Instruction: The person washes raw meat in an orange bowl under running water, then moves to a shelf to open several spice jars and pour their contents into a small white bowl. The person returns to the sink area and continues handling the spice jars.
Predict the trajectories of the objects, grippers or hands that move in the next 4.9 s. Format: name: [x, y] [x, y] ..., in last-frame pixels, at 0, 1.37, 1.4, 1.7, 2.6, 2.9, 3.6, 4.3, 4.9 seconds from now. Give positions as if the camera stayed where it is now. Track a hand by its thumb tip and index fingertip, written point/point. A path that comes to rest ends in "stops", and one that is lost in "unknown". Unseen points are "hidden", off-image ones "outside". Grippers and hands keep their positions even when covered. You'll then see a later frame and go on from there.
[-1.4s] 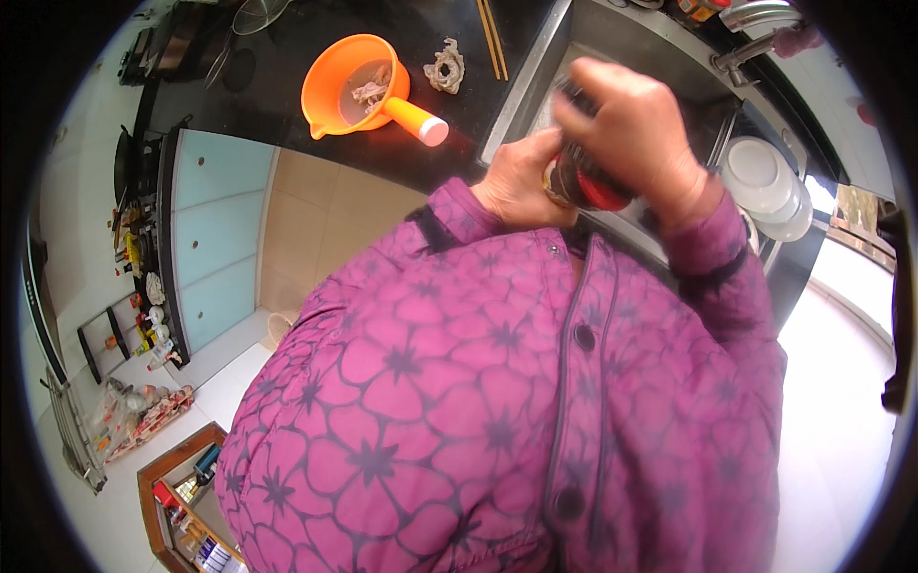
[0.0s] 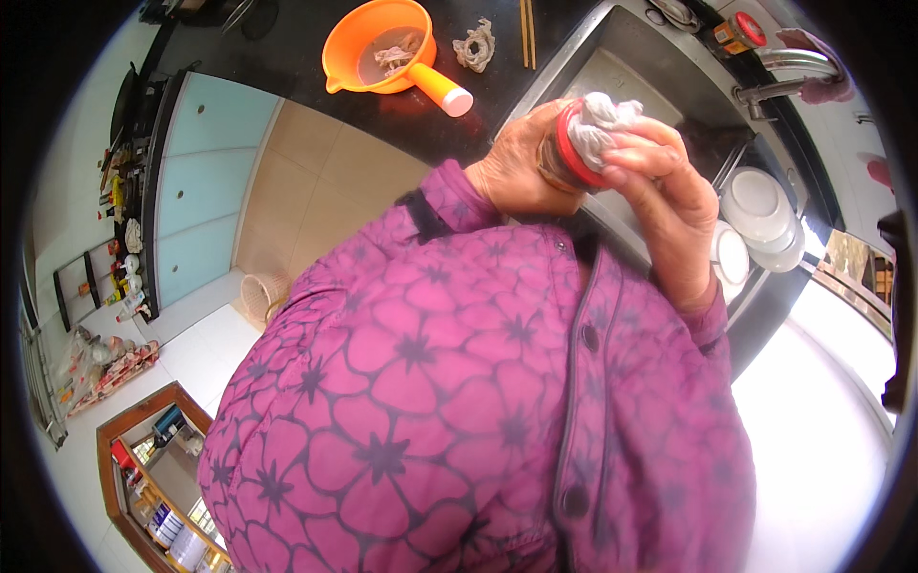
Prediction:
glass sauce jar with red lid: [577, 148] [576, 159] [577, 157] [577, 156] [583, 143] [585, 130] [605, 176] [612, 110] [568, 98]
crumpled white paper tissue: [600, 125] [656, 138] [644, 133] [599, 108] [641, 134] [630, 146] [605, 143] [664, 123] [681, 141]
left hand: [586, 189]/[604, 123] [577, 189]/[584, 119] [578, 190]/[585, 119] [583, 191]/[584, 124] [587, 179]/[584, 116] [577, 160]/[572, 107] [583, 186]/[586, 140] [628, 170]/[623, 103] [595, 142]/[595, 87]
right hand: [604, 178]/[608, 158] [670, 140]/[649, 109] [655, 158]/[639, 119] [622, 149]/[614, 107] [629, 130]/[639, 121] [627, 142]/[636, 134] [597, 122]/[593, 121] [671, 115]/[659, 87] [708, 135]/[685, 111]

